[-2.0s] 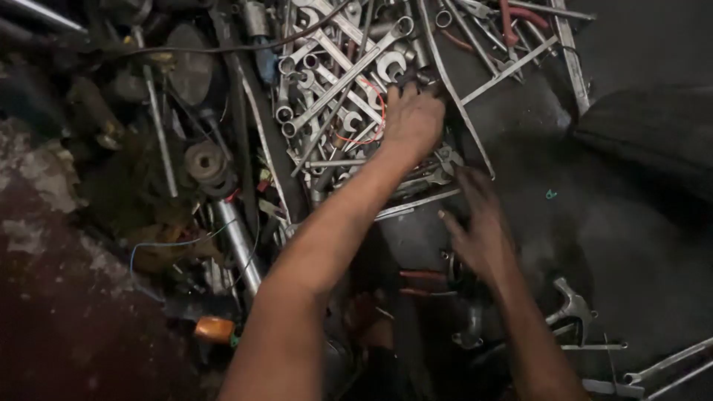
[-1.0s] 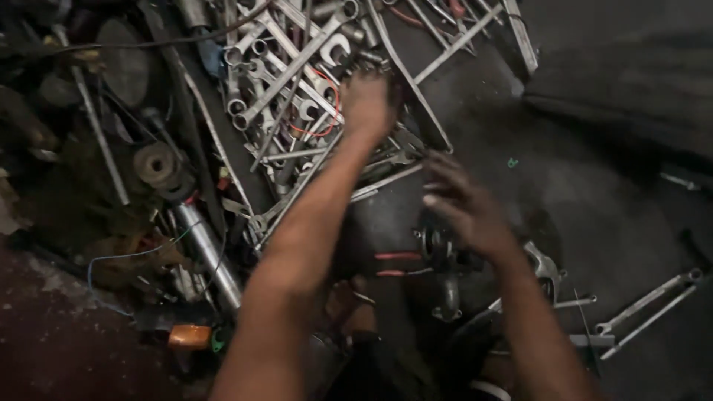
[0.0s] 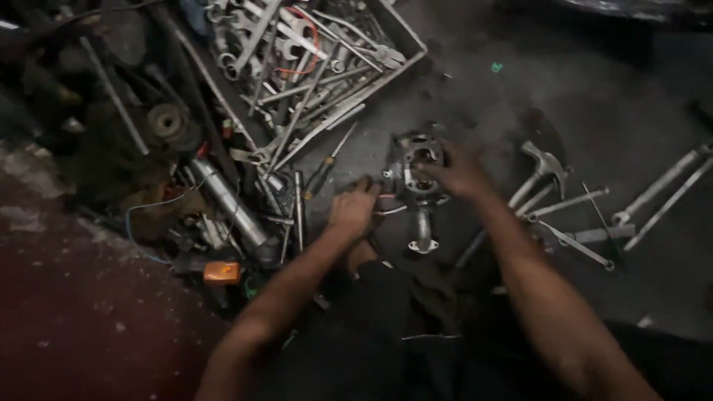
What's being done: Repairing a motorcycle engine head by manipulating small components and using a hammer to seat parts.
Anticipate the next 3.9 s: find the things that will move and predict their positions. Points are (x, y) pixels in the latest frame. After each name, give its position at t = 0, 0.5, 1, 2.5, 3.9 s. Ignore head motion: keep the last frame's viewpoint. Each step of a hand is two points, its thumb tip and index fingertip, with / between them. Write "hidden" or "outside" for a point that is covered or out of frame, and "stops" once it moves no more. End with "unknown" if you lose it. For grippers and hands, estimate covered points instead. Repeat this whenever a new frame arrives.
claw hammer: (517, 199) (517, 199) (517, 199) (451, 172) (304, 136)
motorcycle engine head: (421, 173) (407, 189) stops
tubular metal socket: hidden (377, 181) (420, 188) (522, 159) (408, 127)
left hand: (377, 216)/(377, 191) (382, 199)/(379, 165) (430, 198)/(410, 164) (461, 276)/(457, 225) (306, 179)/(295, 124)
right hand: (422, 170)/(433, 138) (420, 163)/(431, 132) (429, 197)/(429, 175) (485, 167)/(493, 154) (399, 140)/(401, 132)

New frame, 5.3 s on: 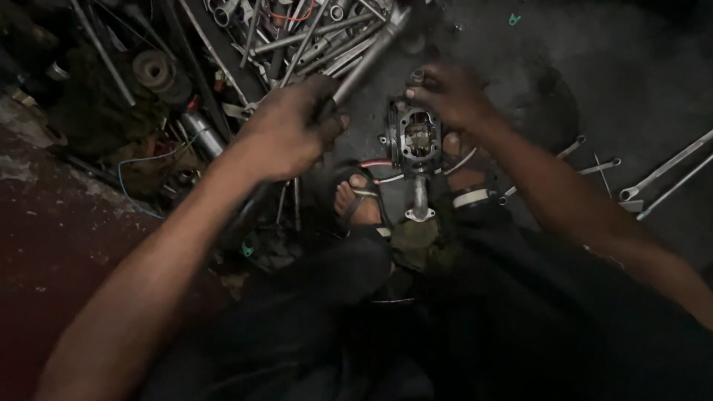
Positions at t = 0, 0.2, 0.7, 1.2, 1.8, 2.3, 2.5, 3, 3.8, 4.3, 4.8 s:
claw hammer: (334, 102) (340, 98) (353, 92) (348, 65) (315, 60) (304, 182) (298, 175) (283, 177) stops
tubular metal socket: (417, 81) (419, 80) (419, 77) (417, 82) (417, 81) (422, 68) (422, 65) (423, 41) (423, 52) (429, 52) (439, 52)
left hand: (343, 122)/(335, 103) (347, 109)/(340, 96) (363, 91)/(354, 86) (358, 76)/(349, 64) (328, 54)/(311, 38) (311, 188)/(308, 185) (306, 190)/(294, 155) (401, 77)/(397, 82) (418, 91)/(404, 84) (409, 85)/(402, 87) (392, 69)/(393, 67)
right hand: (410, 95)/(413, 83) (412, 98)/(418, 78) (411, 94)/(412, 82) (410, 98)/(412, 91) (412, 93)/(413, 86) (416, 78)/(414, 77) (415, 75)/(416, 77) (422, 52)/(420, 58) (415, 55)/(411, 55) (427, 48)/(419, 60) (446, 44)/(436, 54)

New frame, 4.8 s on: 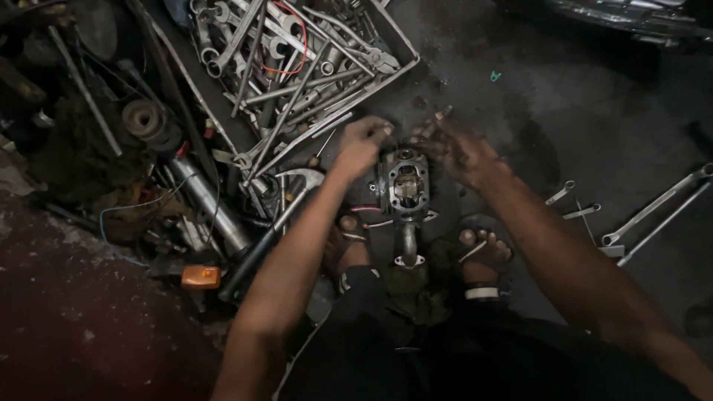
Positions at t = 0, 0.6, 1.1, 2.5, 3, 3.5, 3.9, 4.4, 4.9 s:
tubular metal socket: (433, 123) (454, 113) (510, 134) (543, 129) stops
dark valve spring: hidden hidden hidden hidden (400, 126) (399, 142) (392, 154) (412, 152) (448, 152)
left hand: (387, 132)/(388, 129) (394, 120)/(417, 127) (364, 148)/(368, 141) (368, 165)/(371, 161) (367, 164)/(372, 159) (379, 159)/(380, 150) (374, 158)/(379, 153) (370, 159)/(382, 151) (386, 159)/(393, 149)
right hand: (439, 115)/(429, 122) (457, 107)/(447, 105) (447, 159)/(453, 131) (397, 158)/(396, 149) (392, 143)/(399, 136) (420, 133)/(416, 128) (407, 160)/(400, 144) (419, 161)/(411, 141) (466, 158)/(456, 140)

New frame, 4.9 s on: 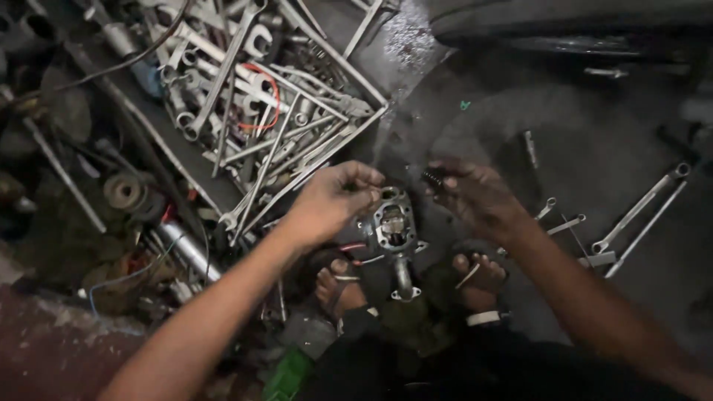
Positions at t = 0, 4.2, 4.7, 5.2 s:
right hand: (449, 183)/(438, 166) outside outside outside

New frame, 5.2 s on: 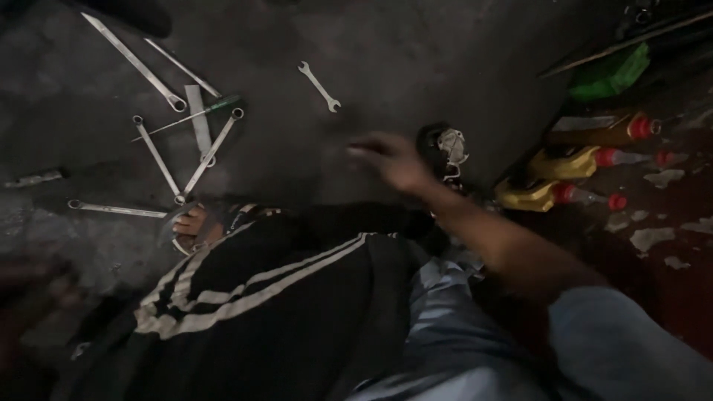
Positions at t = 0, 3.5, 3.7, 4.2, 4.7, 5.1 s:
motorcycle engine head: hidden hidden hidden hidden (19, 341) outside
right hand: (354, 153)/(349, 146) (413, 164)/(417, 158) (410, 163)/(417, 155) (407, 158)/(414, 148) (318, 160)/(320, 151) (11, 382)/outside

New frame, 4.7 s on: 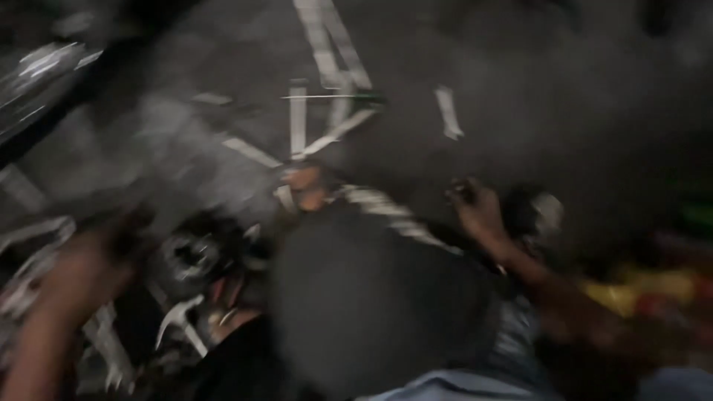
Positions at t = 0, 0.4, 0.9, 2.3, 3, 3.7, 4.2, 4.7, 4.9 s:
claw hammer: (195, 340) (195, 340) (195, 340) (195, 340) (195, 340) (195, 340) (195, 340) outside outside
motorcycle engine head: (200, 256) (82, 346) (126, 326) (154, 351) (90, 327) (79, 339) (78, 346) (111, 340) (111, 340)
tubular metal socket: (211, 99) (211, 99) (211, 99) (211, 99) (211, 99) (211, 99) (211, 99) (211, 99) (148, 152)
left hand: (141, 253)/(139, 223) (41, 385)/(2, 367) (84, 355)/(47, 341) (105, 376)/(87, 339) (113, 350)/(59, 350) (89, 351)/(47, 357) (85, 347)/(53, 355) outside outside
right hand: (452, 191)/(455, 183) (192, 283)/(185, 270) (183, 365)/(196, 349) (32, 382)/(30, 388) (92, 258)/(62, 257) (162, 253)/(129, 245) (182, 223)/(182, 210) (180, 169)/(169, 146) (156, 167)/(138, 144)

